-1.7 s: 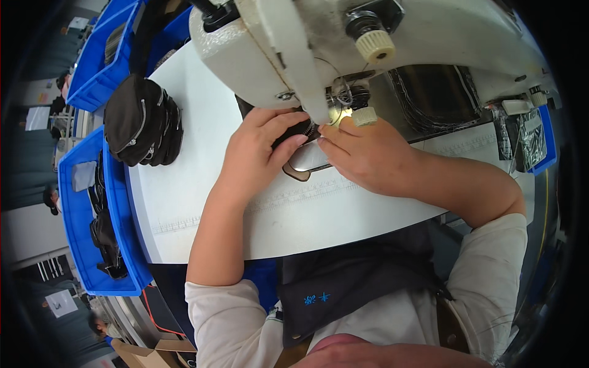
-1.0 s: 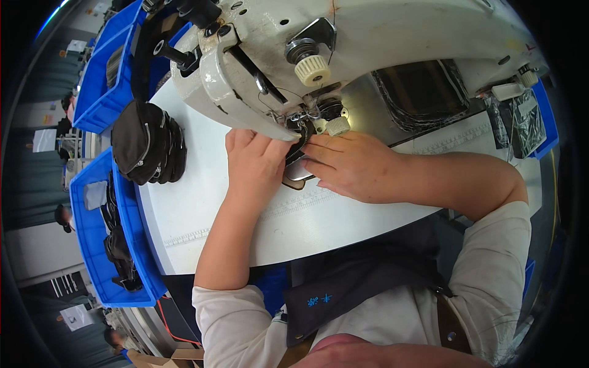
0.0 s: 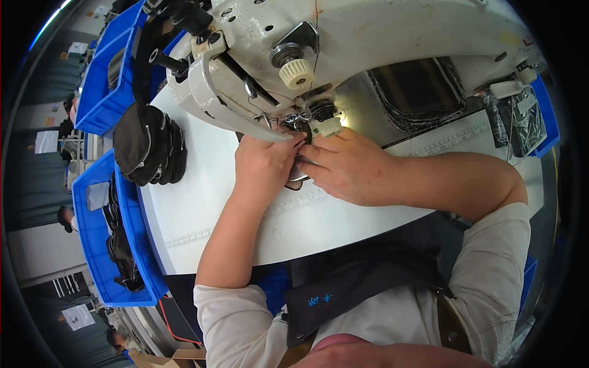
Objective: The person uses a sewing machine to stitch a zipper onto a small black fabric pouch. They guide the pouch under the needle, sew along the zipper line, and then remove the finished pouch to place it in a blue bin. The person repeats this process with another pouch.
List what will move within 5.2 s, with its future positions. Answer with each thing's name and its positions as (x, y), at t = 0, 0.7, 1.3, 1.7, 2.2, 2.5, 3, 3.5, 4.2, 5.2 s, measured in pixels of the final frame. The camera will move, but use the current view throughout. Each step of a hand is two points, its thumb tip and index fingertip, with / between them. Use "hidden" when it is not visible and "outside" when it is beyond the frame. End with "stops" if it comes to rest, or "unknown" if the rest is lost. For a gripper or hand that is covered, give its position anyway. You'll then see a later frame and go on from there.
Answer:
small black zippered fabric pouch: (296, 147) (246, 136) (249, 135) (248, 138) (242, 134) (239, 133) (238, 133) (248, 138) (247, 135) (249, 146)
left hand: (291, 144)/(296, 134) (293, 152)/(307, 138) (292, 150)/(304, 133) (292, 152)/(302, 132) (292, 149)/(302, 132) (290, 148)/(302, 133) (289, 153)/(303, 134) (292, 153)/(304, 132) (293, 159)/(301, 135) (301, 158)/(308, 130)
right hand: (321, 177)/(307, 166) (329, 180)/(313, 168) (322, 189)/(316, 168) (320, 190)/(314, 165) (320, 192)/(309, 163) (320, 191)/(308, 162) (320, 190)/(310, 164) (324, 181)/(317, 165) (322, 183)/(303, 173) (335, 175)/(332, 169)

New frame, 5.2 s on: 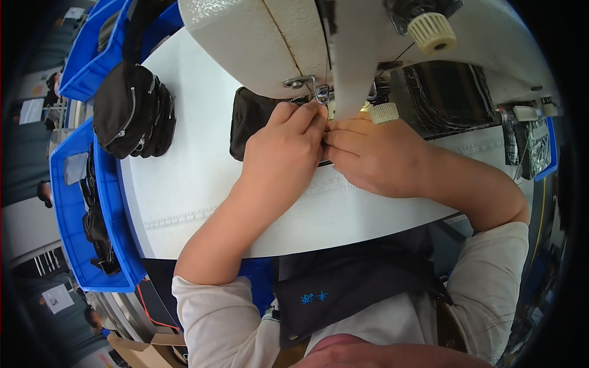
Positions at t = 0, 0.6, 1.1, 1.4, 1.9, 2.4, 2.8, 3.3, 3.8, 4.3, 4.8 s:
small black zippered fabric pouch: (252, 120) (296, 140) (302, 132) (300, 136) (307, 144) (311, 145) (310, 122) (317, 129) (319, 142) (252, 126) (253, 122)
left hand: (310, 140)/(323, 110) (294, 113)/(307, 104) (291, 127)/(289, 120) (276, 126)/(282, 115) (300, 163)/(318, 126) (303, 133)/(311, 120) (308, 156)/(322, 135) (310, 148)/(319, 128) (304, 145)/(321, 123) (307, 147)/(322, 125) (311, 140)/(321, 118)
right hand: (346, 164)/(345, 157) (336, 163)/(332, 156) (347, 162)/(342, 156) (342, 164)/(338, 157) (338, 171)/(335, 161) (335, 172)/(335, 165) (343, 180)/(337, 166) (340, 178)/(346, 173) (342, 181)/(343, 176) (341, 181)/(346, 177) (340, 173)/(346, 171)

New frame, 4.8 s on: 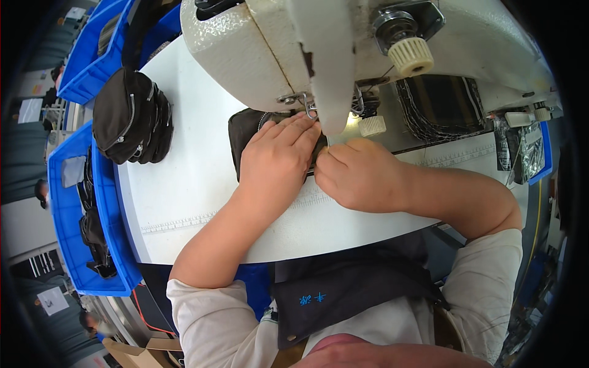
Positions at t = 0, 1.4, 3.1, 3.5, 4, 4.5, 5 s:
small black zippered fabric pouch: (248, 132) (246, 135) (238, 129) (237, 126) (238, 126) (283, 138) (284, 137)
left hand: (305, 149)/(314, 128) (306, 152)/(318, 126) (303, 145)/(310, 132) (305, 142)/(314, 131) (306, 138)/(316, 121) (293, 136)/(304, 122) (294, 138)/(294, 113)
right hand: (333, 182)/(339, 179) (340, 182)/(336, 170) (338, 168)/(333, 159) (337, 166)/(331, 156) (340, 158)/(329, 142) (335, 158)/(327, 143) (330, 154)/(316, 136)

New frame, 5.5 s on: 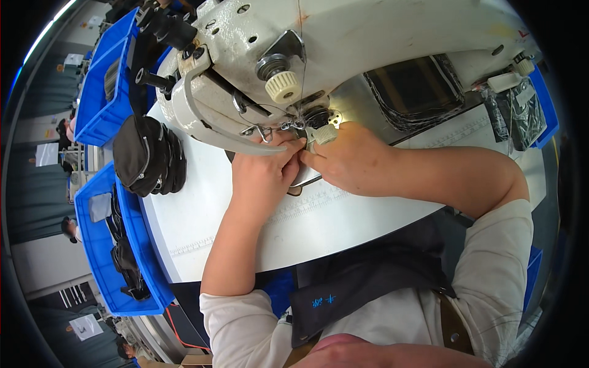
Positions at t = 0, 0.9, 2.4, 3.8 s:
small black zippered fabric pouch: (283, 162) (237, 150) (278, 158) (292, 171)

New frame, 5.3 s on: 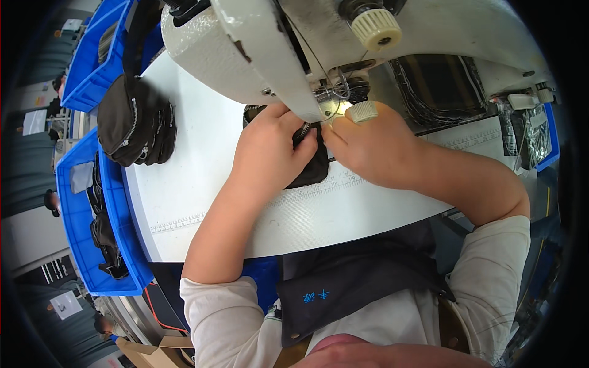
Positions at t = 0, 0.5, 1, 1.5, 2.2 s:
small black zippered fabric pouch: (306, 156) (313, 161) (304, 154) (299, 145) (287, 128)
left hand: (309, 134)/(306, 117) (316, 137)/(310, 122) (293, 129)/(290, 117) (308, 161)/(306, 146) (313, 148)/(313, 121)
right hand: (346, 149)/(336, 137) (348, 162)/(333, 150) (344, 156)/(336, 148) (344, 143)/(341, 136) (345, 154)/(343, 148)

